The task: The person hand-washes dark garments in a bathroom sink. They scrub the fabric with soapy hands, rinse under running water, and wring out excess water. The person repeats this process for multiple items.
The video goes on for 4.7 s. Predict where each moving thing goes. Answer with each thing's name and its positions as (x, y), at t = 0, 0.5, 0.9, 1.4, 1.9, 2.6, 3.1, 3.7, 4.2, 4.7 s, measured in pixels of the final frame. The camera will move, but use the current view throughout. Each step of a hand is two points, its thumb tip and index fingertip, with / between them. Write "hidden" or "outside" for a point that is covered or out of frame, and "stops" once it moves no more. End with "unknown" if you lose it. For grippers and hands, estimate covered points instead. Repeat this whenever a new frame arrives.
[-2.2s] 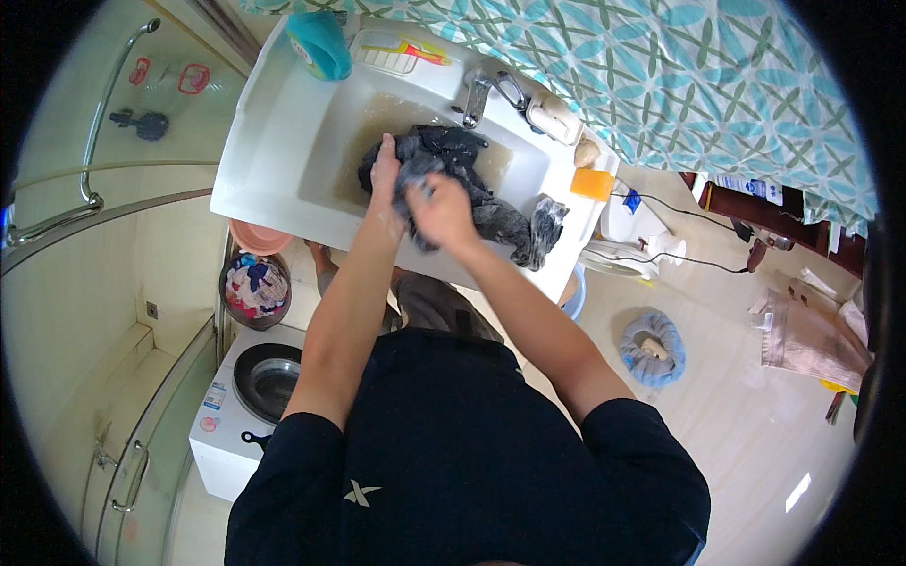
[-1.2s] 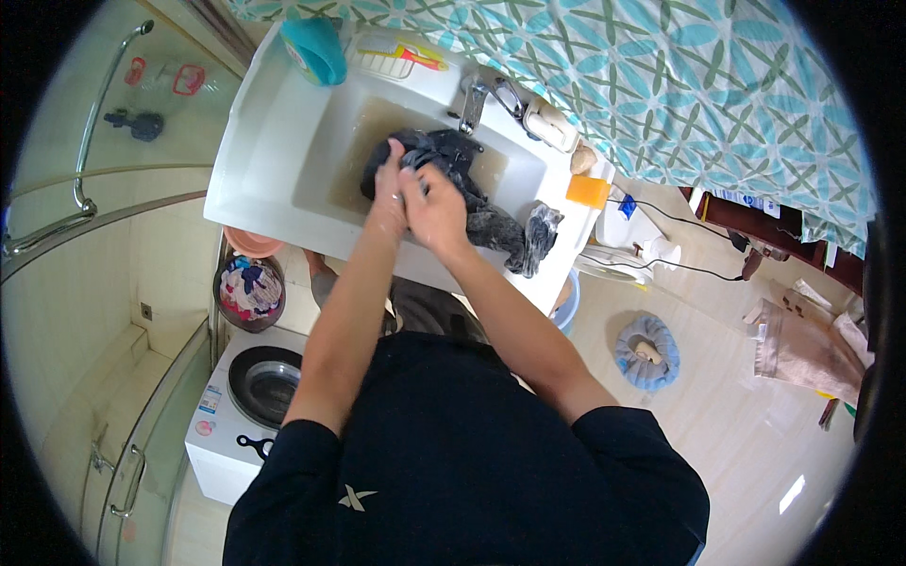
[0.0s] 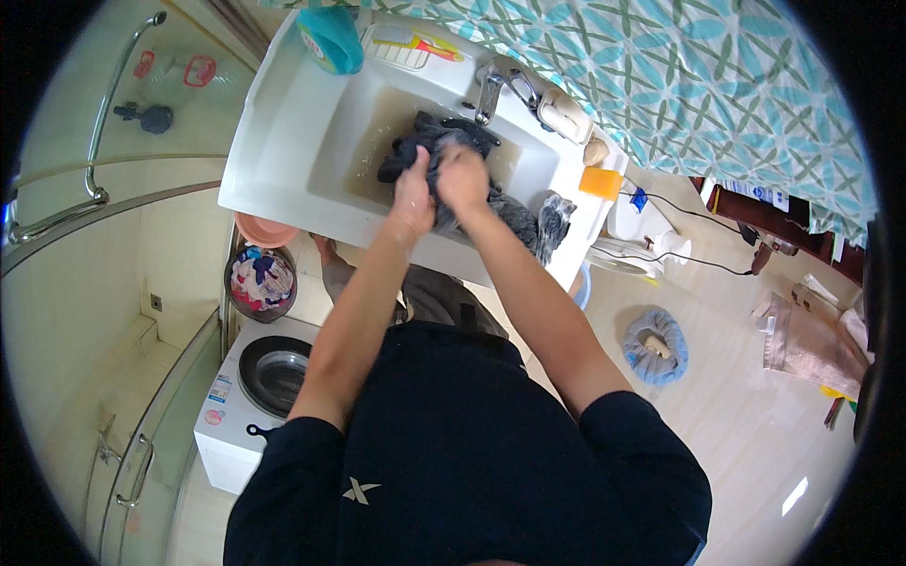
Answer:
left hand: (416, 143)/(441, 147) (412, 149)/(441, 148) (408, 151)/(436, 154) (415, 151)/(437, 148) (410, 137)/(423, 130) (423, 138)/(439, 144) stops
right hand: (452, 141)/(450, 156) (427, 157)/(433, 165) (446, 149)/(448, 156) (442, 173)/(449, 151) (462, 197)/(456, 171) (445, 150)/(449, 152) (445, 144)/(439, 152) (453, 144)/(447, 149) (433, 150)/(437, 151) (444, 149)/(445, 140)

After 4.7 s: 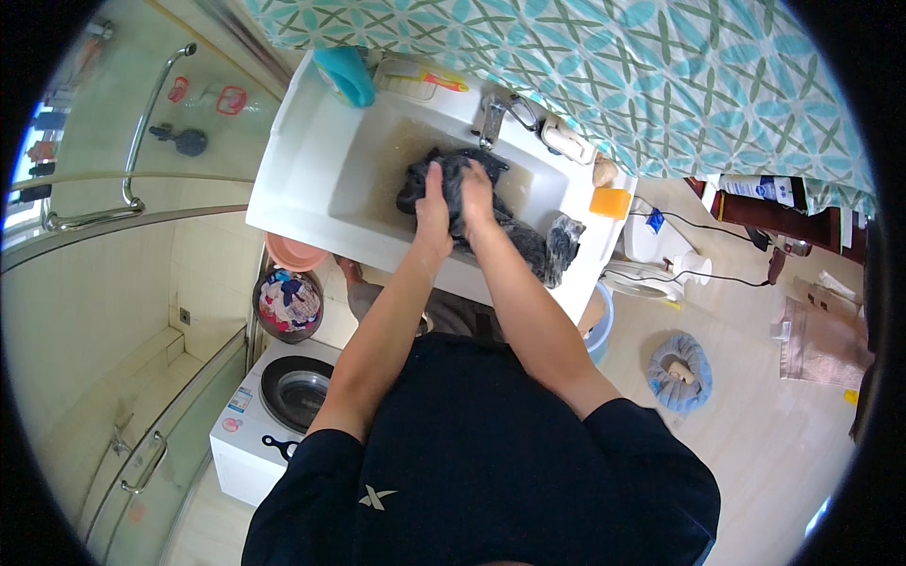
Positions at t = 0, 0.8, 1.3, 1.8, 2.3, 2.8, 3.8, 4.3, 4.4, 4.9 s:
dark grey wet garment: (454, 190) (445, 183) (428, 179) (438, 183) (429, 206) (445, 208) (469, 237) (475, 226) (469, 228) (454, 227)
left hand: (433, 168)/(451, 174) (443, 194)/(441, 184) (402, 157)/(428, 161) (407, 159)/(427, 159) (404, 158)/(405, 137) (456, 144)/(455, 142) (469, 201)/(486, 177) (451, 134)/(456, 141) (454, 132)/(459, 148) (462, 108)/(469, 129)
right hand: (453, 174)/(455, 167) (469, 168)/(455, 175) (476, 173)/(454, 150) (465, 193)/(499, 155) (475, 198)/(500, 118) (485, 173)/(490, 149) (552, 176)/(546, 166) (464, 158)/(451, 179) (503, 151)/(475, 170) (501, 115)/(472, 137)

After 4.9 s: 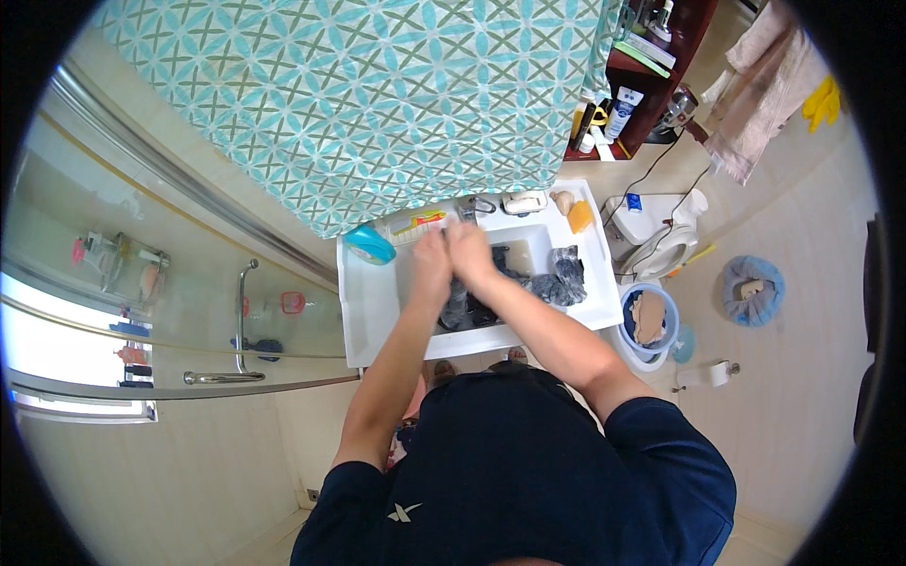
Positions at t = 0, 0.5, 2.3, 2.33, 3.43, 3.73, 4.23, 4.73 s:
right hand: (455, 214)/(453, 236) (444, 222)/(445, 245) (448, 248)/(446, 254) (449, 248)/(447, 255) (471, 225)/(470, 239) (457, 249)/(448, 249) (453, 243)/(460, 255) (460, 236)/(455, 255)

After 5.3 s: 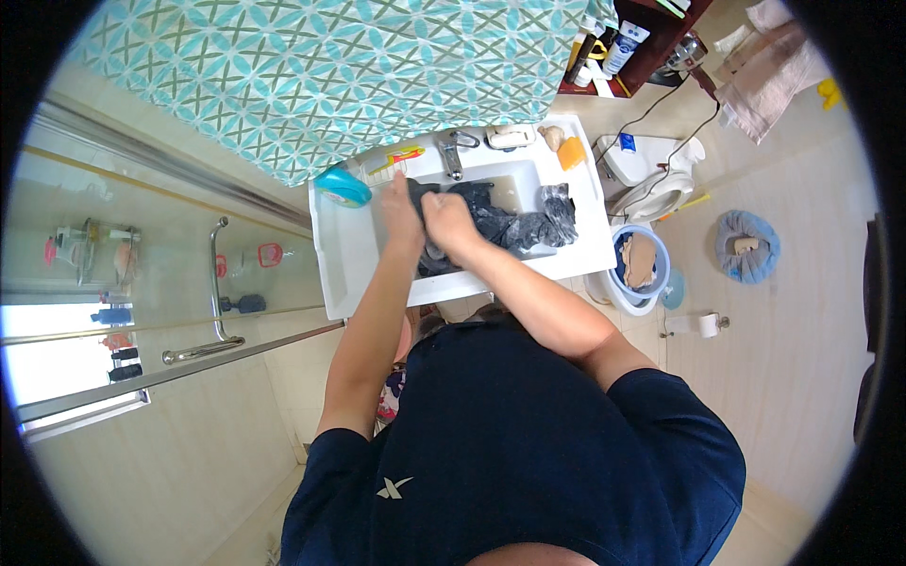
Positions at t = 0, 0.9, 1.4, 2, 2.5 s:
left hand: (405, 173)/(425, 175) (425, 176)/(438, 183) (427, 166)/(441, 179) (418, 164)/(434, 175) (429, 171)/(446, 187)
right hand: (430, 186)/(428, 206) (448, 167)/(441, 187) stops

